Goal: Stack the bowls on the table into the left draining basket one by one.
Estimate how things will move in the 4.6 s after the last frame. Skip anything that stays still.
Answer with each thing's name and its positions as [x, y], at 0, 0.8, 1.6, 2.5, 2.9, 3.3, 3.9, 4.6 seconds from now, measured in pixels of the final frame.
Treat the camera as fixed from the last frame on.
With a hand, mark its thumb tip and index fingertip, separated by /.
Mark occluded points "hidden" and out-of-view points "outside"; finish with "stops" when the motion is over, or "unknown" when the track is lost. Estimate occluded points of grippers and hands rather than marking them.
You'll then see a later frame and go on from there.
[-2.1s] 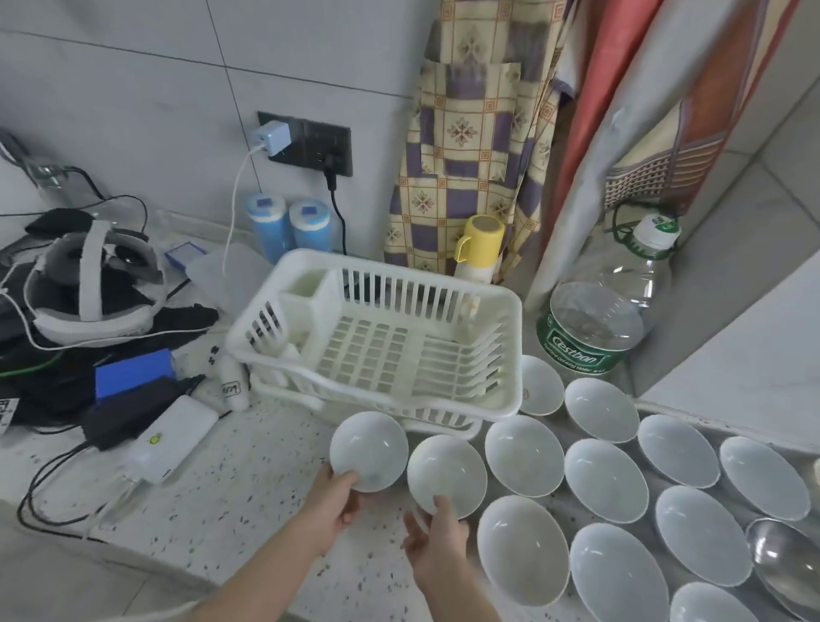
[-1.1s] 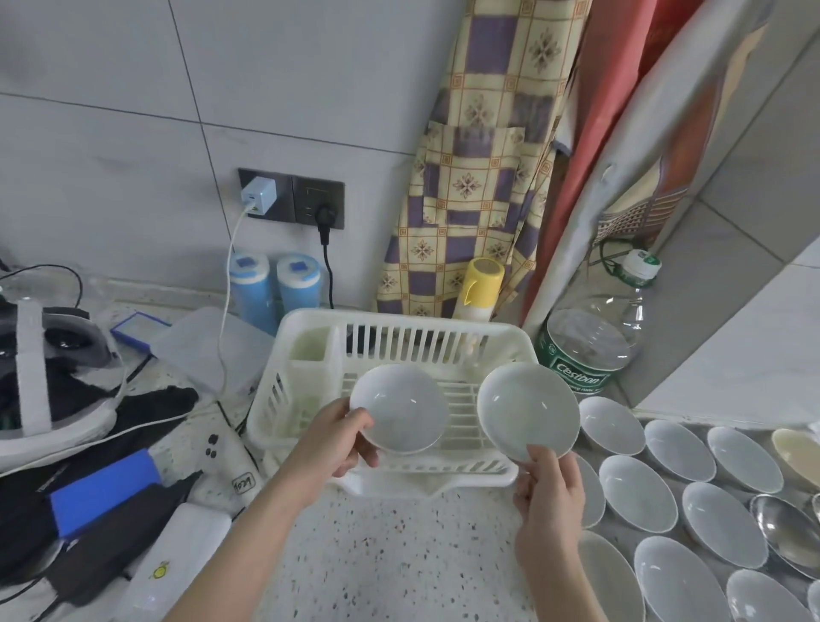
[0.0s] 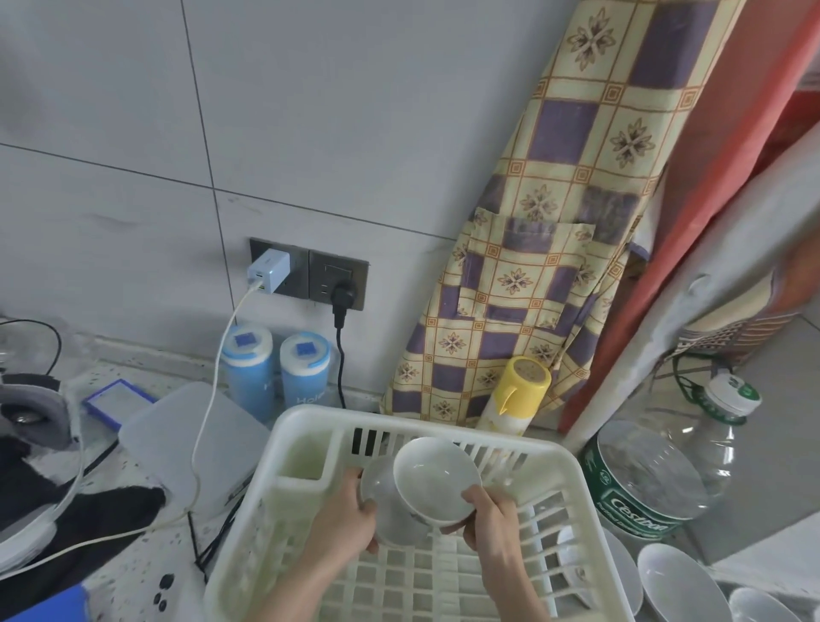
white ceramic bowl: [387, 503] [378, 496] [371, 504] [377, 530] stops
white ceramic bowl: [437, 480] [428, 484] [411, 482] [383, 496] [382, 496] [381, 490] [377, 488] [390, 509]
left hand: [370, 499]/[374, 471] [377, 515]/[367, 497] [354, 498]/[352, 488] [347, 492]/[343, 492] [356, 488]/[336, 450] [362, 491]/[341, 443] [354, 497]/[351, 458] outside
right hand: [467, 498]/[460, 507] [457, 501]/[446, 514] [441, 501]/[423, 502] [415, 493]/[416, 488] [413, 489]/[403, 517] [397, 499]/[399, 519] [419, 516]/[414, 516] outside

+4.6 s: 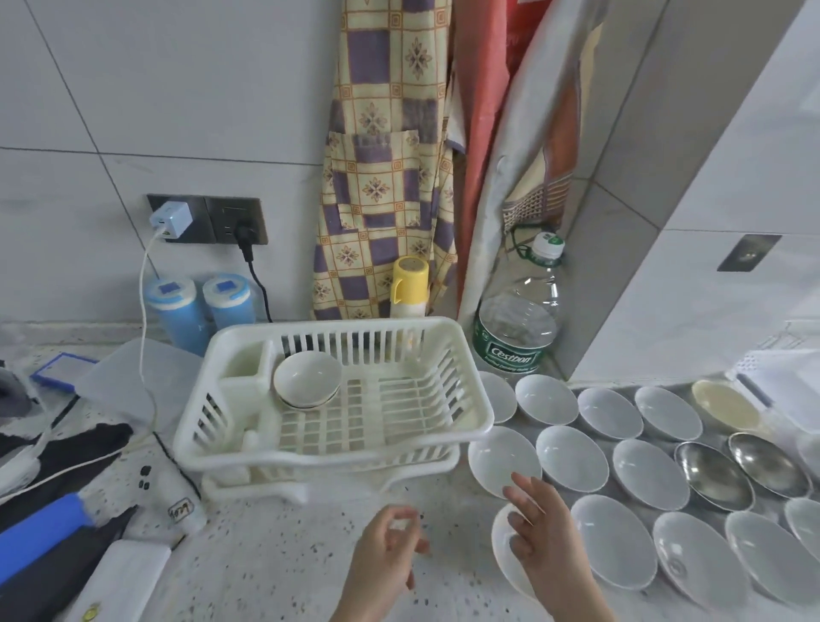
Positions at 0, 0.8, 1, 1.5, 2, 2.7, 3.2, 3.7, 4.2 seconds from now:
off-white ceramic bowl: [512, 549] [512, 549] [513, 547] [513, 544] [403, 444] [270, 371] [293, 352] [294, 353] [306, 370]
white bowl with red flower pattern: [614, 541] [614, 541] [614, 541] [610, 543] [563, 460] [397, 355] [375, 337] [360, 328] [362, 323]
left hand: [415, 517]/[421, 517] [522, 593]/[505, 566] [522, 593]/[503, 562] [501, 582]/[500, 546] [373, 486]/[378, 447] [237, 394]/[239, 377] [260, 371]/[265, 355] [263, 370]/[267, 353] [275, 378]/[285, 366]
right hand: [520, 482]/[505, 477] [617, 581]/[609, 601] [629, 571]/[620, 578] [624, 590]/[611, 580] [572, 514]/[586, 530] [419, 375]/[423, 358] [395, 359]/[386, 351] [378, 347]/[368, 340] [379, 345]/[368, 338]

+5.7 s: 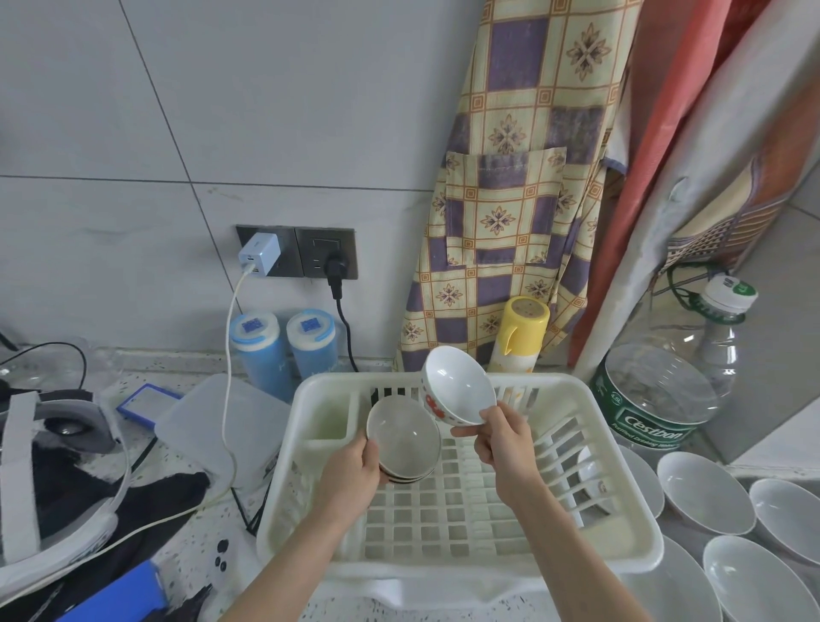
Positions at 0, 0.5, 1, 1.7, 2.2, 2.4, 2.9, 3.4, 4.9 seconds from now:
off-white ceramic bowl: [404, 437] [400, 437] [402, 439] [401, 467] hidden hidden hidden hidden hidden
white bowl with red flower pattern: [457, 386] [454, 389] [447, 394] [407, 429] [405, 435] [406, 435] [404, 434] [404, 433] [425, 454]
left hand: [371, 436]/[386, 442] [367, 439]/[370, 422] [370, 446]/[363, 415] [374, 430]/[361, 405] [370, 438]/[370, 422] [370, 440]/[374, 428] [374, 441]/[369, 423] [395, 459]/[367, 410] outside
right hand: [483, 415]/[468, 405] [479, 417]/[467, 409] [476, 418]/[462, 411] [437, 431]/[423, 425] [435, 437]/[422, 421] [434, 437]/[424, 420] [431, 441]/[430, 418] [429, 440]/[430, 456] [788, 587]/[766, 580]

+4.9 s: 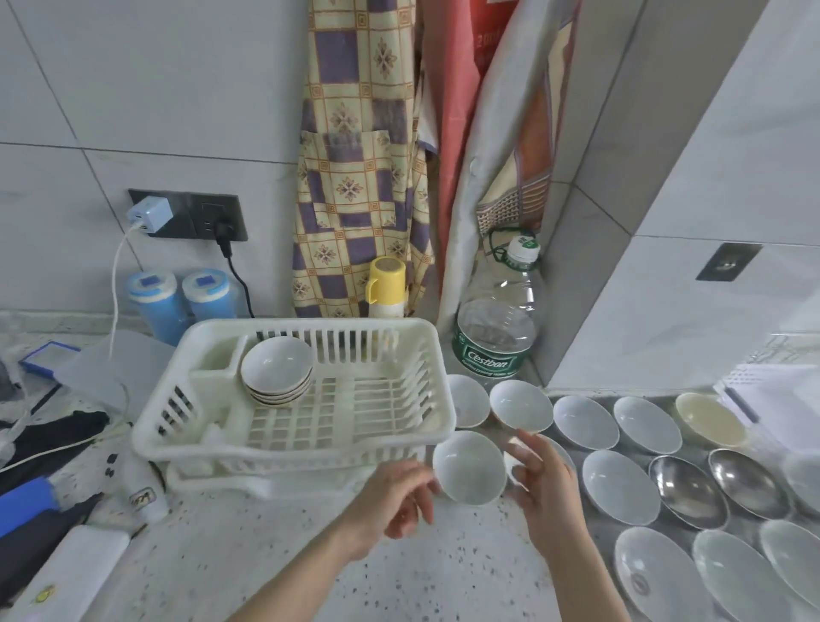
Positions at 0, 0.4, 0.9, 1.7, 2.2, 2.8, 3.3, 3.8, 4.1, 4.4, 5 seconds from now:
white ceramic bowl: [469, 467] [469, 467] [470, 467] [442, 457] [288, 383] [264, 343] [277, 343] [286, 348] [317, 351] [355, 349] [362, 358]
white ceramic bowl: [543, 464] [543, 464] [542, 466] [540, 402] [417, 340] [356, 370] [361, 375] [360, 373] [363, 392] stops
left hand: [431, 472]/[436, 492] [466, 497]/[464, 510] [465, 503]/[462, 491] [402, 497]/[418, 476] [258, 424]/[267, 397] [244, 374]/[248, 358] [258, 373]/[261, 355] [266, 375]/[269, 356] [291, 373]/[296, 357] [330, 359]/[328, 345] [338, 371]/[339, 367]
right hand: [519, 437]/[508, 435] [553, 496]/[535, 517] [550, 501]/[547, 500] [551, 449]/[553, 450] [441, 370]/[429, 381] [380, 382]/[369, 388] [385, 401]/[382, 395] [378, 387]/[387, 386] [380, 350]/[371, 348] [380, 365]/[374, 351] [386, 378]/[391, 364]

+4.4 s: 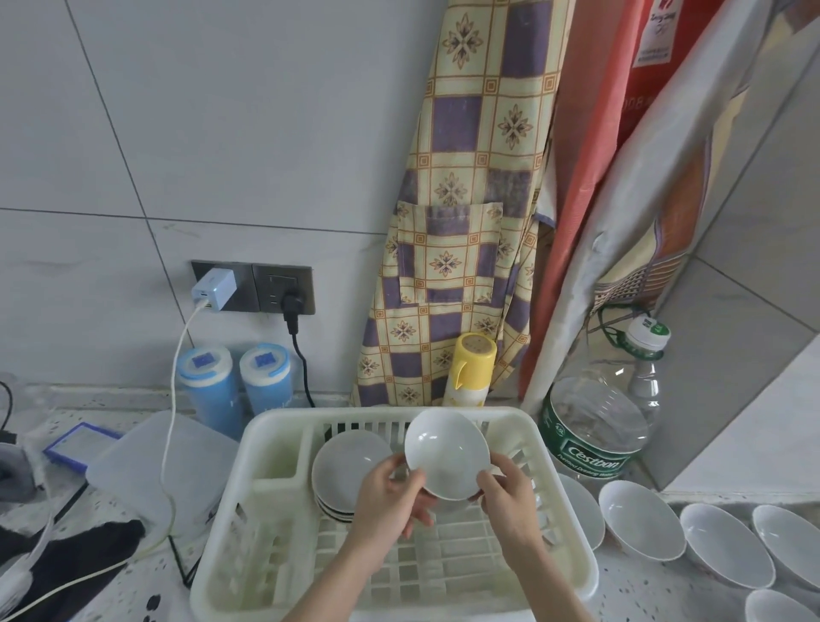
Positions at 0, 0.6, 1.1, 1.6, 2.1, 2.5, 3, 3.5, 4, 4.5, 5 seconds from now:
white ceramic bowl: [447, 453] [451, 460] [446, 469] stops
white bowl with red emblem inside: [582, 512] [582, 512] [582, 512] [582, 512] [582, 512] [582, 512] [582, 512] [581, 513] [630, 572] outside [476, 559]
white ceramic bowl: [642, 519] [642, 519] [642, 519] [642, 519] [642, 519] [642, 519] [642, 519] [640, 520] [679, 523] [747, 483] [608, 480]
left hand: [423, 470]/[416, 448] [431, 484]/[427, 474] [430, 491]/[417, 504] [425, 500]/[430, 509] [482, 522]/[481, 539] [648, 613]/outside [588, 549]/[593, 563] [571, 544]/[582, 547] [599, 606]/[602, 601] outside [430, 595]/[438, 589]
right hand: [479, 475]/[469, 455] [481, 487]/[482, 465] [477, 496]/[477, 475] [476, 497]/[479, 477] [548, 479]/[547, 458] [693, 556]/[680, 556] [659, 553]/[651, 564] [660, 562]/[646, 561] [705, 569]/[698, 568] [785, 541]/[790, 554] [647, 534]/[624, 537]

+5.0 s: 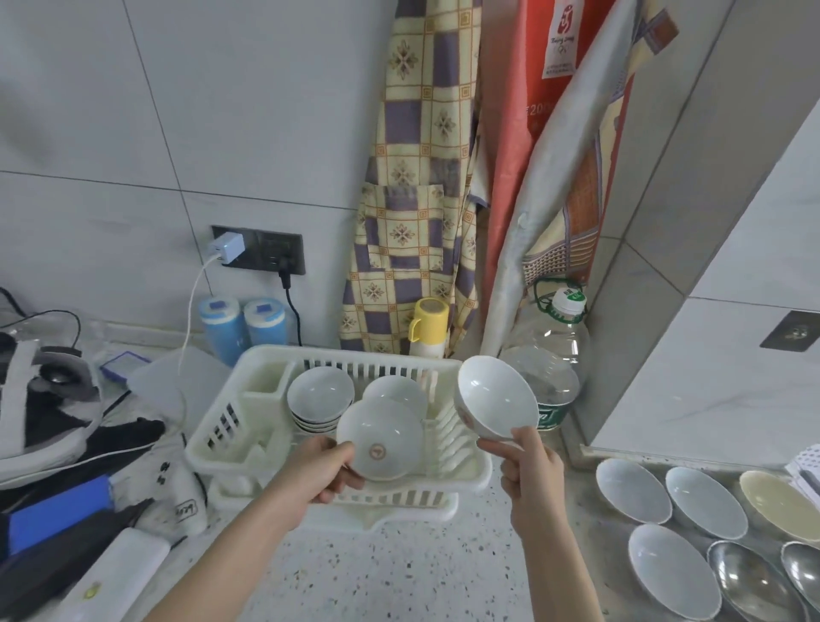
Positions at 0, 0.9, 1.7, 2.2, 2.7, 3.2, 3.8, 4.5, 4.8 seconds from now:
white bowl with red emblem inside: [381, 439] [313, 369] [334, 370] stops
white ceramic bowl: [496, 399] [422, 382] [405, 385] [405, 394] [400, 406] stops
left hand: [346, 460]/[355, 462] [290, 400]/[303, 398] [313, 397]/[322, 394] stops
right hand: [511, 434]/[496, 437] [435, 405]/[424, 409] [424, 401]/[410, 402] [423, 406]/[410, 411] [423, 414]/[408, 422] [424, 412]/[411, 424] [425, 409]/[419, 402] [401, 421]/[408, 413] [414, 429]/[413, 423]

